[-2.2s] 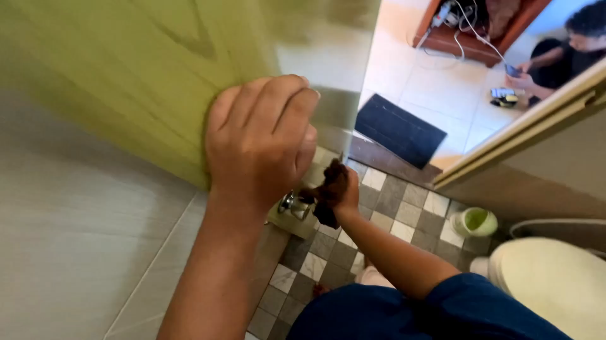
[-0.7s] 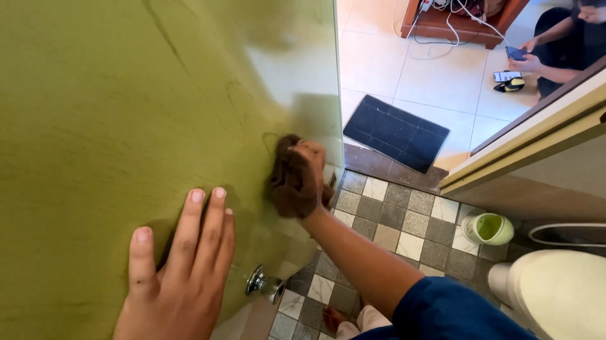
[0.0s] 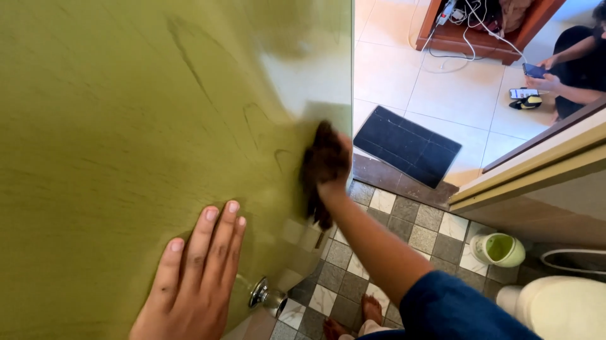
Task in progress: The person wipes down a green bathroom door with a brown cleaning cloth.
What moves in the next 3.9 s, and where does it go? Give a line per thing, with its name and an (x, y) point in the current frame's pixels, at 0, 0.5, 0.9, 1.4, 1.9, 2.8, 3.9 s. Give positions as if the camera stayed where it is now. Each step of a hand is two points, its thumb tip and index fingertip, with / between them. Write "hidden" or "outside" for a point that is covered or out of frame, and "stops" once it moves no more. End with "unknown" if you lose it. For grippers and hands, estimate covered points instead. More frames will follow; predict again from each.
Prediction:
brown cleaning cloth: (323, 165) (346, 148) (315, 219) (364, 97) (330, 186) (306, 225) (305, 188)
left hand: (231, 272)/(236, 217) (233, 244)/(238, 210) (239, 243)/(241, 206) (240, 236)/(238, 203) (244, 239)/(238, 189) (241, 241)/(230, 183) (236, 256)/(228, 194)
right hand: (330, 148)/(334, 136) (345, 130)/(343, 124) (325, 207)/(326, 203) (358, 93)/(369, 88) (330, 178)/(334, 183) (306, 204)/(301, 200) (294, 175)/(292, 171)

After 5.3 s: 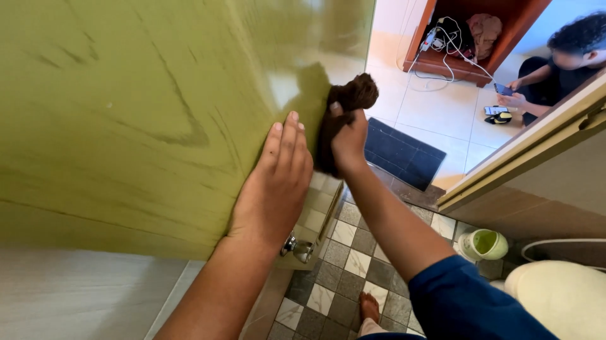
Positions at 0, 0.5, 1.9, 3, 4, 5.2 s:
brown cleaning cloth: (345, 109) (344, 124) (379, 226) (370, 228) (316, 202) (326, 193)
left hand: (299, 178)/(300, 134) (330, 201)/(331, 166) (366, 213)/(361, 200) (361, 225)/(356, 206) (310, 166)/(307, 131) (306, 158)/(301, 121)
right hand: (335, 104)/(333, 108) (335, 117)/(336, 124) (401, 225)/(395, 168) (380, 260)/(392, 207) (288, 219)/(326, 187) (308, 202)/(332, 179)

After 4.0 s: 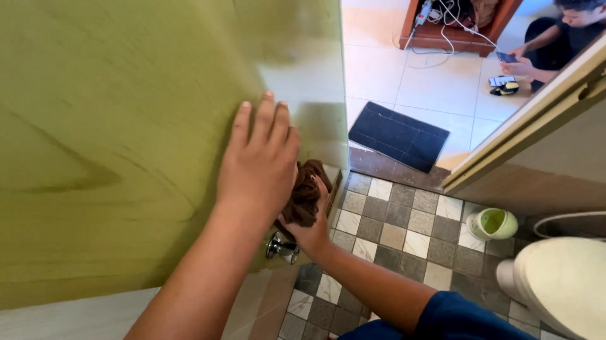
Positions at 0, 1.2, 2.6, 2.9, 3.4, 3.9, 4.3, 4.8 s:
brown cleaning cloth: (305, 194) (316, 184) (328, 171) (324, 167) (351, 94) (343, 74) (365, 67) (323, 195)
left hand: (289, 157)/(284, 121) (286, 149)/(278, 111) (286, 148)/(277, 110) (286, 155)/(278, 116) (289, 154)/(284, 117) (290, 159)/(286, 119) stops
right hand: (277, 212)/(313, 178) (299, 194)/(322, 168) (322, 170)/(339, 161) (308, 169)/(326, 149) (346, 89)/(361, 82) (331, 80)/(358, 59) (359, 63)/(377, 59) (324, 189)/(330, 184)

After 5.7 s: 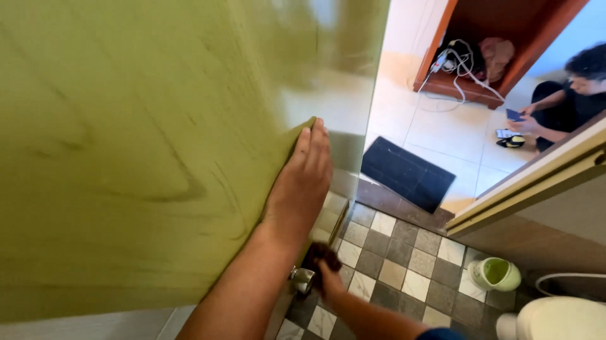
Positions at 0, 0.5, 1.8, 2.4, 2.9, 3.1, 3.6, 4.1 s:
brown cleaning cloth: (320, 260) (349, 178) (345, 183) outside (390, 80) outside (384, 101) (374, 115)
right hand: (322, 254)/(319, 252) (340, 185)/(333, 174) (341, 176)/(350, 167) outside (388, 72)/(395, 67) outside (381, 96)/(388, 91) (372, 112)/(378, 110)

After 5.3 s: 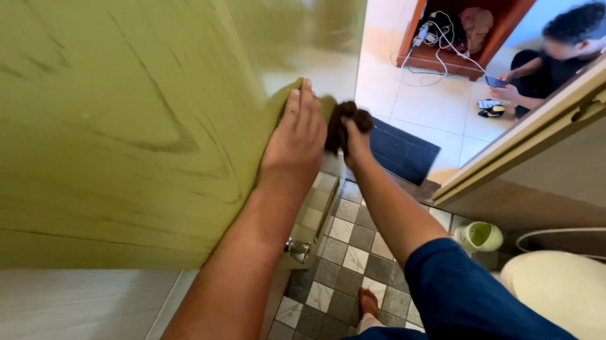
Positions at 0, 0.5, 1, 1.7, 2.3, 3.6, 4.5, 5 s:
brown cleaning cloth: (347, 124) (312, 242) (338, 145) (320, 213) (306, 224) (339, 142) (344, 131) (361, 89)
right hand: (344, 123)/(346, 117) (311, 236)/(313, 231) (325, 152)/(326, 142) (318, 208)/(311, 206) (286, 224)/(309, 190) (335, 142)/(341, 134) (337, 132)/(350, 121) (360, 80)/(363, 77)

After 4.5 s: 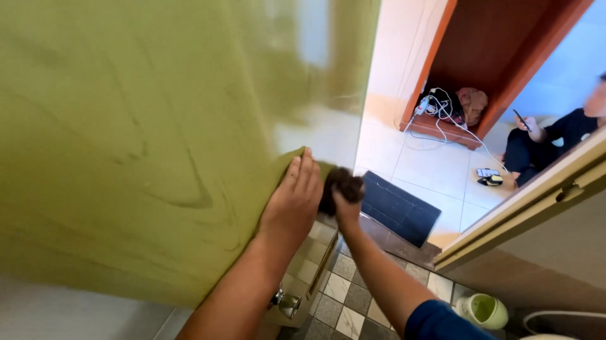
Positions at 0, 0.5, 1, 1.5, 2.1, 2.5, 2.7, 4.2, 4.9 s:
brown cleaning cloth: (341, 188) (359, 151) (367, 127) (336, 215) (309, 254) (302, 242) (285, 256) (274, 258) (249, 261)
left hand: (315, 197)/(312, 167) (318, 200)/(315, 168) (320, 204)/(318, 174) (317, 203)/(316, 172) (319, 225)/(325, 209) (267, 303)/(271, 283) (243, 284)/(215, 261) (217, 277)/(172, 262) (199, 225)/(157, 186)
right hand: (334, 188)/(348, 179) (358, 143)/(362, 140) (362, 125)/(376, 120) (338, 201)/(338, 198) (293, 257)/(310, 232) (290, 257)/(309, 229) (274, 273)/(299, 236) (259, 279)/(282, 242) (244, 273)/(265, 239)

